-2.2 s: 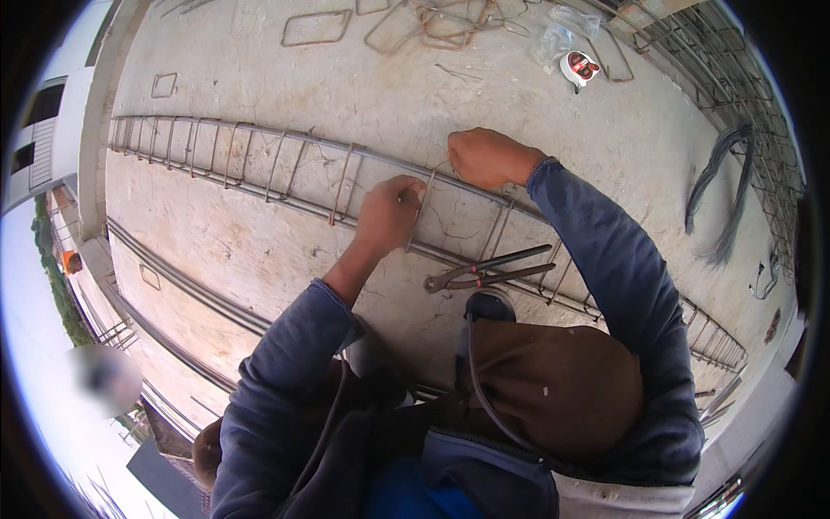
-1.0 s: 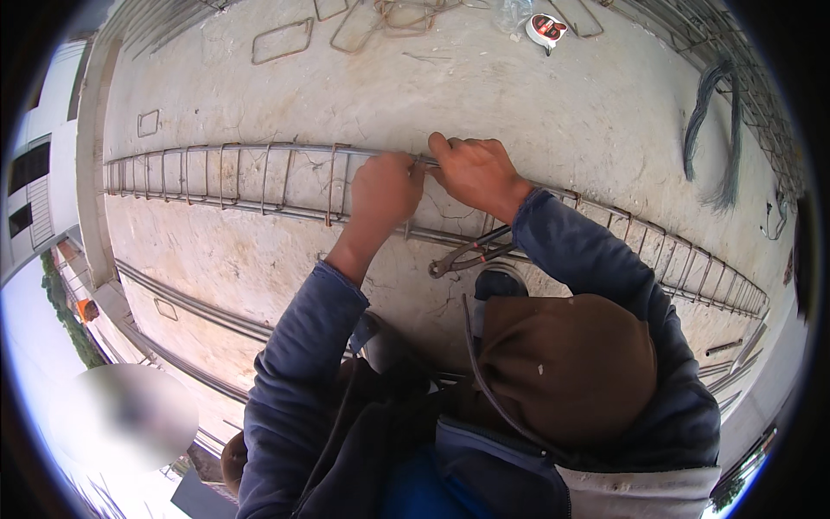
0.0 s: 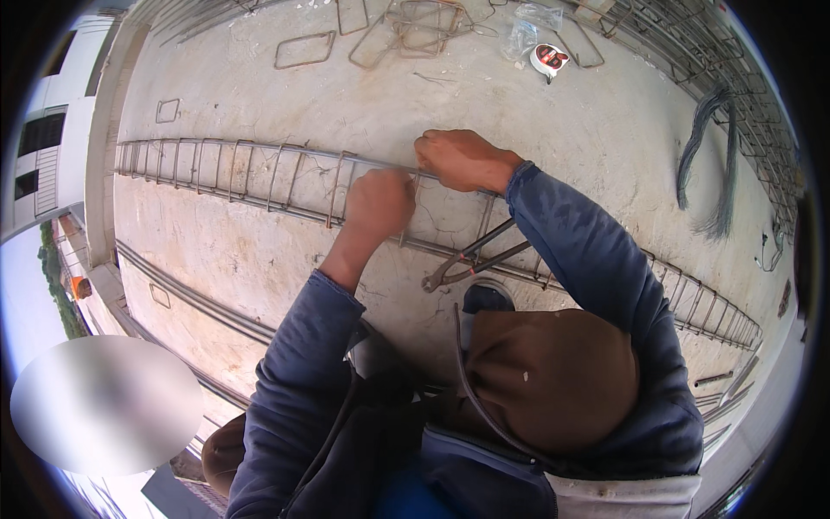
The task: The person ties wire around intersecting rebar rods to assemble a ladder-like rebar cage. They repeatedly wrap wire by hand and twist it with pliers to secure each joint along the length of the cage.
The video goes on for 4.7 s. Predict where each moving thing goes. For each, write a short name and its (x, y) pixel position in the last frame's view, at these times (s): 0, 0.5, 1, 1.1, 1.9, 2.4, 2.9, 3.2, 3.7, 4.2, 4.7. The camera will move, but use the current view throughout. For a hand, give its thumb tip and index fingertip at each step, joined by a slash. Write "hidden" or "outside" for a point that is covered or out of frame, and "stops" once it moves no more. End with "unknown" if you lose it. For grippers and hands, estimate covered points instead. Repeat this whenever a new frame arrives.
steel pincer pliers: (472, 259) (472, 259) (472, 259) (472, 259) (472, 259) (472, 259) (550, 233) (474, 128) (456, 145) (436, 140) (434, 147)
thin tie wire piece: (416, 170) (409, 148) (431, 165) (434, 166) (451, 183) (468, 172) (461, 168) (465, 163) (473, 166) (452, 169) (444, 169)
left hand: (411, 185)/(402, 189) (419, 130)/(416, 128) (424, 176)/(421, 164) (424, 174)/(422, 165) (441, 182)/(446, 191) (454, 167)/(463, 165) (456, 171)/(463, 158) (469, 167)/(475, 157) (481, 166)/(486, 157) (475, 163)/(481, 148) (438, 136)/(470, 125)
right hand: (428, 165)/(435, 163) (439, 161)/(425, 157) (466, 162)/(454, 158) (469, 174)/(459, 170) (479, 193)/(479, 183) (523, 264)/(496, 237) (604, 228)/(602, 213) (551, 116)/(551, 107) (522, 131)/(526, 111) (498, 136)/(484, 104) (515, 169)/(528, 148)

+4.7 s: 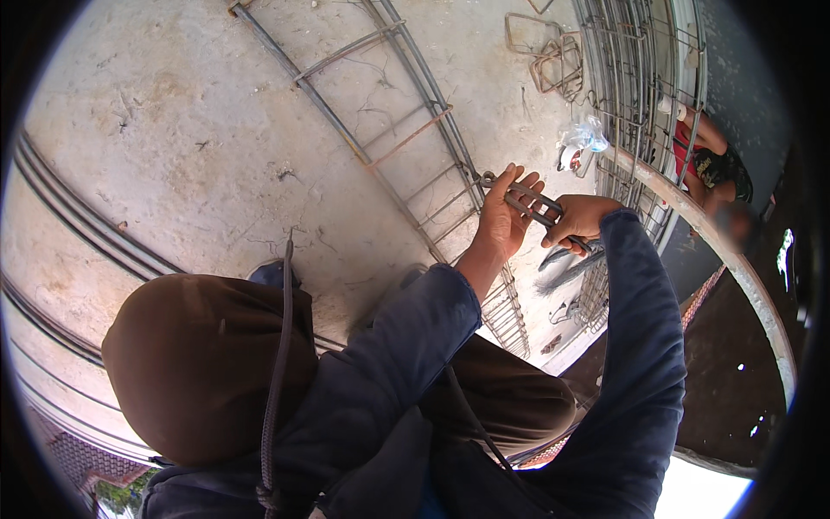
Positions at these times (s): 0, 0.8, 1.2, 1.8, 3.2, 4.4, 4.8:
steel pincer pliers: (534, 205) (514, 213) (534, 216) (537, 177) (523, 200) (522, 187) (552, 164)
thin tie wire piece: (479, 180) (481, 184) (480, 183) (481, 178) (477, 173) (515, 171) (320, 136)
left hand: (507, 164)/(522, 171) (527, 188)/(533, 197) (509, 167)/(522, 187) (515, 175)/(523, 175) (483, 169)/(502, 170) (524, 166)/(515, 165) (317, 148)/(306, 141)
right hand: (545, 247)/(561, 244) (522, 235)/(526, 224) (549, 246)/(554, 237) (567, 188)/(576, 180) (547, 222)/(552, 196) (526, 215)/(513, 212) (541, 185)/(540, 179)

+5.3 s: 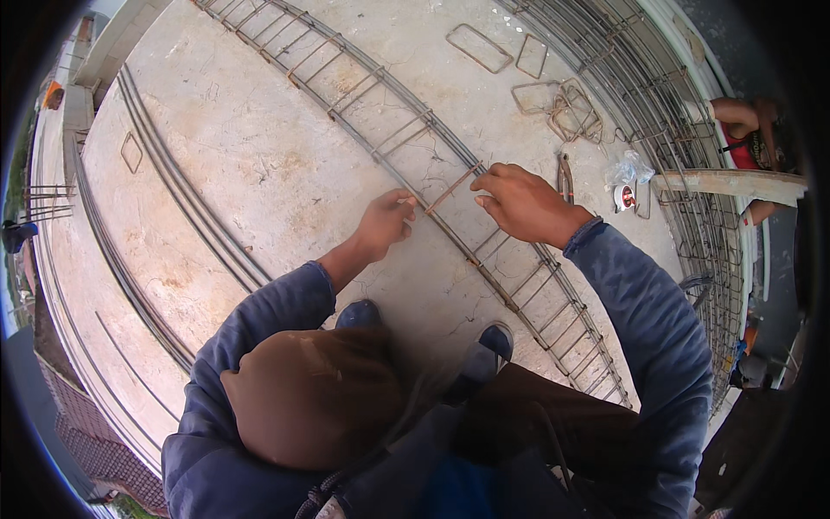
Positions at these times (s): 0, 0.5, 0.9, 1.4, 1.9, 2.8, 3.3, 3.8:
steel pincer pliers: (565, 184) (565, 184) (565, 184) (565, 184) (565, 184) (565, 184) (566, 186) (479, 245)
thin tie wire piece: (418, 201) (431, 211) (427, 223) (419, 222) (418, 225) (413, 219) (427, 228) (418, 207)
left hand: (414, 200)/(417, 201) (421, 211)/(427, 213) (422, 217)/(420, 213) (421, 217)/(416, 212) (420, 216)/(416, 213) (413, 209)/(407, 217) (419, 242)/(423, 241) (407, 206)/(405, 211)
right hand: (487, 202)/(482, 189) (450, 195)/(456, 200) (424, 237)/(422, 242) (430, 221)/(446, 219) (427, 222)/(433, 207) (400, 280)/(395, 273) (555, 197)/(570, 192) (472, 250)/(460, 269)

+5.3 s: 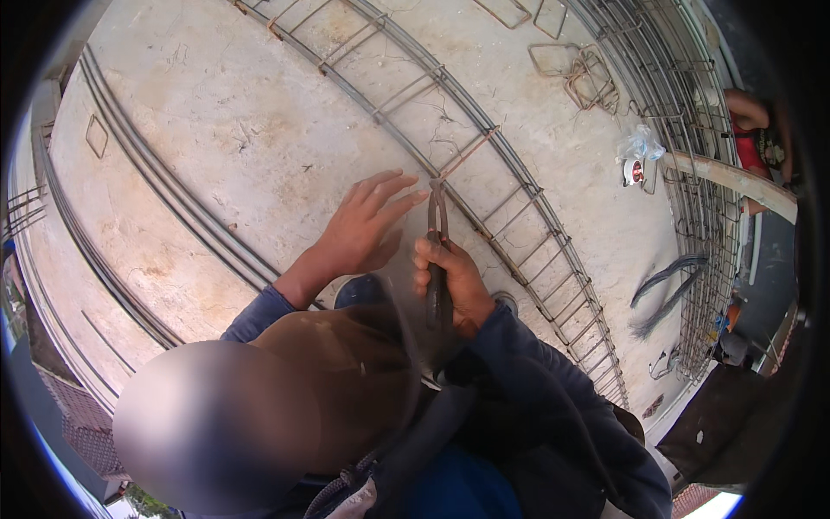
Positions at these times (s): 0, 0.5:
steel pincer pliers: (438, 253) (466, 244)
left hand: (407, 226)/(426, 200) (481, 245)/(485, 229)
right hand: (425, 232)/(422, 246) (467, 267)/(461, 285)

